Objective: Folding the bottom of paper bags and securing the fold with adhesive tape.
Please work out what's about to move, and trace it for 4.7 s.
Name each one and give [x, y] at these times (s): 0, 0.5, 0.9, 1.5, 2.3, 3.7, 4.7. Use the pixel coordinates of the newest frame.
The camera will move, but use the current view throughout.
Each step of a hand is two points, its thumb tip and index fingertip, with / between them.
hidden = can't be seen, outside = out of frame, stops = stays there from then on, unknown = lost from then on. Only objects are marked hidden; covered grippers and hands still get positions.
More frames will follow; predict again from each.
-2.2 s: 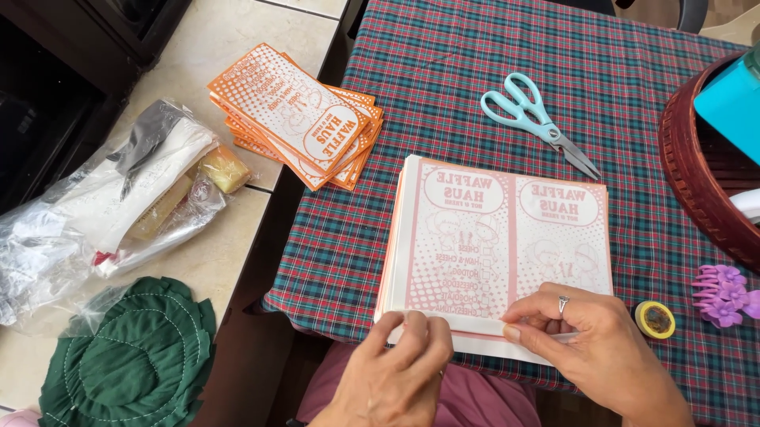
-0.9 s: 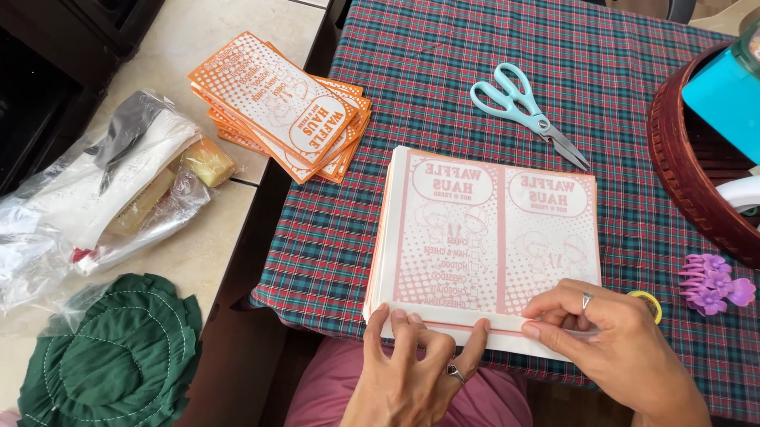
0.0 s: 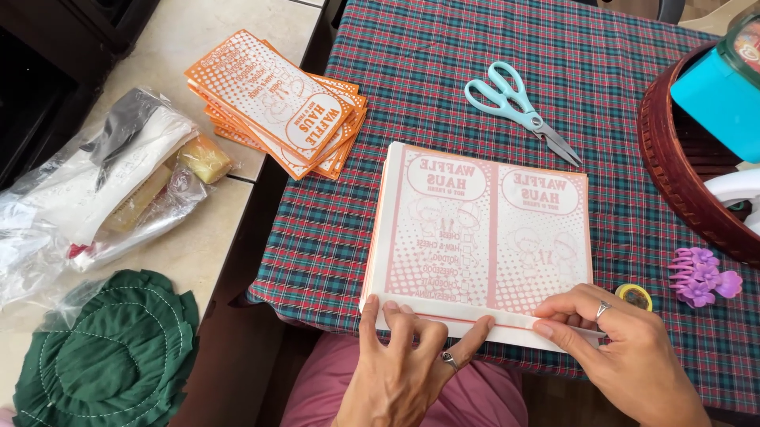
small round yellow tape roll: [634, 299] [634, 299] [634, 299] [634, 299] [633, 298] [592, 334] [464, 317]
left hand: [439, 343]/[493, 319] [438, 340]/[493, 317] [431, 337]/[493, 318] [432, 337]/[494, 317] [425, 342]/[493, 315] [437, 345]/[487, 316] [419, 343]/[455, 313]
right hand: [538, 326]/[539, 322] [536, 321]/[544, 318] [556, 331]/[555, 321] [559, 327]/[565, 313] [616, 311]/[630, 300] [577, 342]/[583, 318] [456, 335]/[462, 295]

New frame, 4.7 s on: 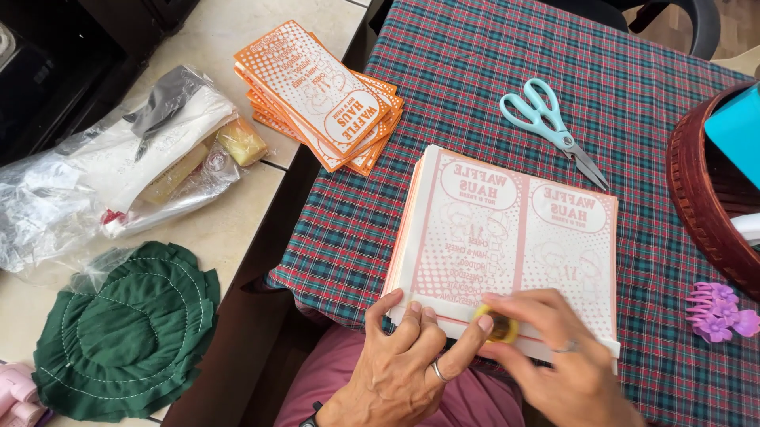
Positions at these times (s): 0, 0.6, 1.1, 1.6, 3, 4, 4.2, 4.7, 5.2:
orange and white Waffle Haus paper bag sheet: [518, 248] [519, 249] [517, 246] [518, 247] [521, 250] [495, 233] [494, 224] [497, 220] [494, 215]
small round yellow tape roll: [496, 323] [459, 305] [420, 283] [399, 279] [358, 243] stops
left hand: [442, 345]/[482, 319] [489, 350]/[477, 313] [412, 306]/[418, 288] [394, 303]/[400, 287] [425, 307]/[400, 335] [504, 337]/[496, 328] [511, 331]/[492, 349] [523, 335]/[513, 350] [546, 312]/[526, 313]
right hand: [481, 340]/[493, 302] [491, 354]/[502, 324] [488, 341]/[498, 324] [487, 343]/[499, 327] [489, 360]/[502, 325] [568, 312]/[548, 308] [564, 340]/[559, 331] [560, 336]/[564, 331] [569, 333]/[575, 321]

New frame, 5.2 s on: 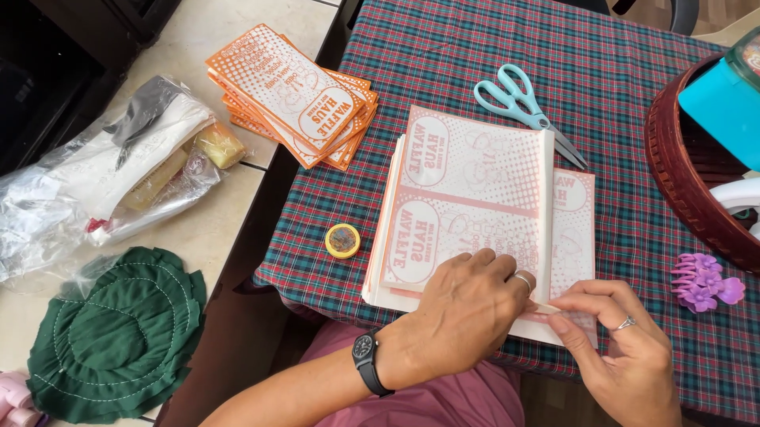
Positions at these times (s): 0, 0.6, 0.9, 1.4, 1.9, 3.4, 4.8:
left hand: [529, 298]/[509, 300] [523, 297]/[514, 290] [522, 298]/[514, 288] [522, 291]/[517, 278] [510, 294]/[509, 282] [478, 288]/[465, 283] [412, 278]/[389, 285]
right hand: [553, 317]/[557, 305] [547, 308]/[556, 305] [546, 308]/[556, 307] [561, 305]/[571, 302] [543, 333]/[540, 328] [498, 332]/[509, 303] [501, 328]/[496, 309]

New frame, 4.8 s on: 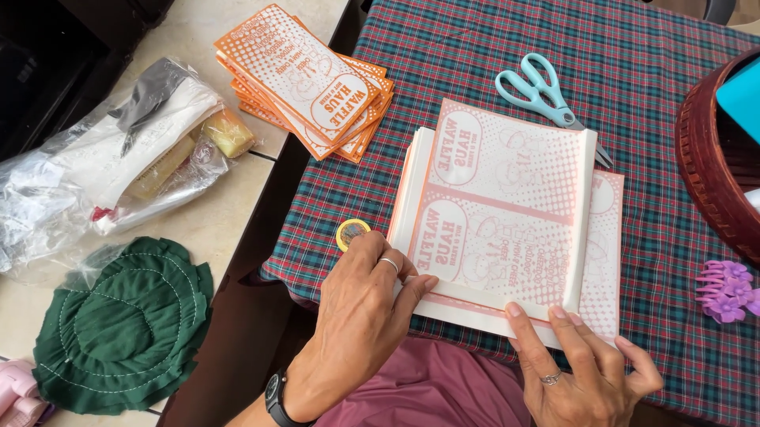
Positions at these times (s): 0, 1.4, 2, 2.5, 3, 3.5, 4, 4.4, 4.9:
small round yellow tape roll: [353, 234] [355, 232] hidden hidden hidden [382, 258] [380, 260] [522, 303] [569, 330]
left hand: [427, 275]/[403, 281] [375, 247]/[379, 227] [479, 344]/[499, 314] [439, 321]/[452, 290] [500, 337]/[500, 307] [392, 286]/[398, 257] [391, 272]/[386, 250] [518, 340]/[533, 306] [488, 331]/[484, 302]
right hand: [517, 329]/[513, 310] [501, 334]/[506, 314] [508, 337]/[511, 317] [507, 336]/[510, 315] [552, 344]/[567, 322] [567, 347]/[571, 319] [566, 345]/[567, 317] [548, 376]/[534, 322] [553, 339]/[569, 331]

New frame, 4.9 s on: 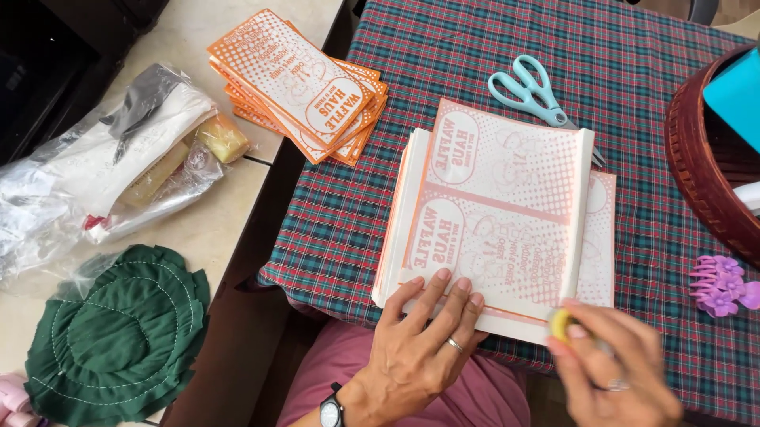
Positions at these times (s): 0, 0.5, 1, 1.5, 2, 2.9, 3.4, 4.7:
orange and white Waffle Haus paper bag sheet: [500, 205] [498, 206] [477, 230] [449, 289] [446, 305] [423, 352] [442, 361] [432, 375]
small round yellow tape roll: [564, 324] [595, 319] [561, 312] [583, 200] [581, 190] stops
left hand: [485, 327]/[480, 299] [488, 326]/[481, 301] [529, 370]/[538, 353] [496, 410]/[501, 414] unknown
right hand: [549, 334]/[565, 326] [575, 321]/[595, 329] [537, 319]/[560, 309] [555, 209]/[577, 196] [547, 301]/[540, 279] [514, 359]/[510, 324] [531, 400]/[536, 378] [534, 390]/[531, 383]

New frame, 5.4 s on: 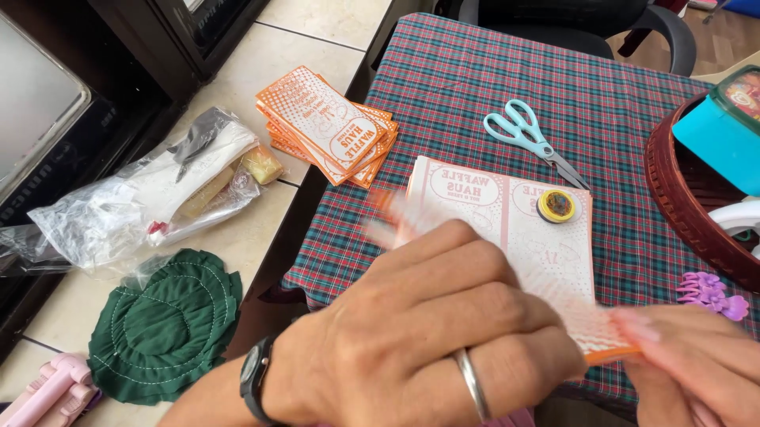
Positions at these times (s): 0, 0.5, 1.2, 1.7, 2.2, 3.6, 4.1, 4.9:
orange and white Waffle Haus paper bag sheet: [522, 279] [483, 234] [483, 235] [482, 236] [484, 234] [483, 232] [484, 234] [488, 255]
small round yellow tape roll: [556, 206] [556, 206] [556, 206] [556, 206] [556, 206] [523, 291] [522, 191] [516, 222]
left hand: [517, 381]/[566, 340] [446, 297]/[443, 297] [448, 300]/[440, 301] [451, 290]/[443, 294] [442, 297]/[458, 274] [454, 295]/[485, 292] [455, 297]/[489, 287] [453, 316]/[475, 297]
right hand: [620, 342]/[629, 330] [515, 311]/[505, 303] [514, 316]/[504, 302] [515, 317]/[503, 304] [527, 287]/[523, 274] [516, 317]/[518, 300] [513, 212]/[521, 201] [508, 235]/[520, 231]

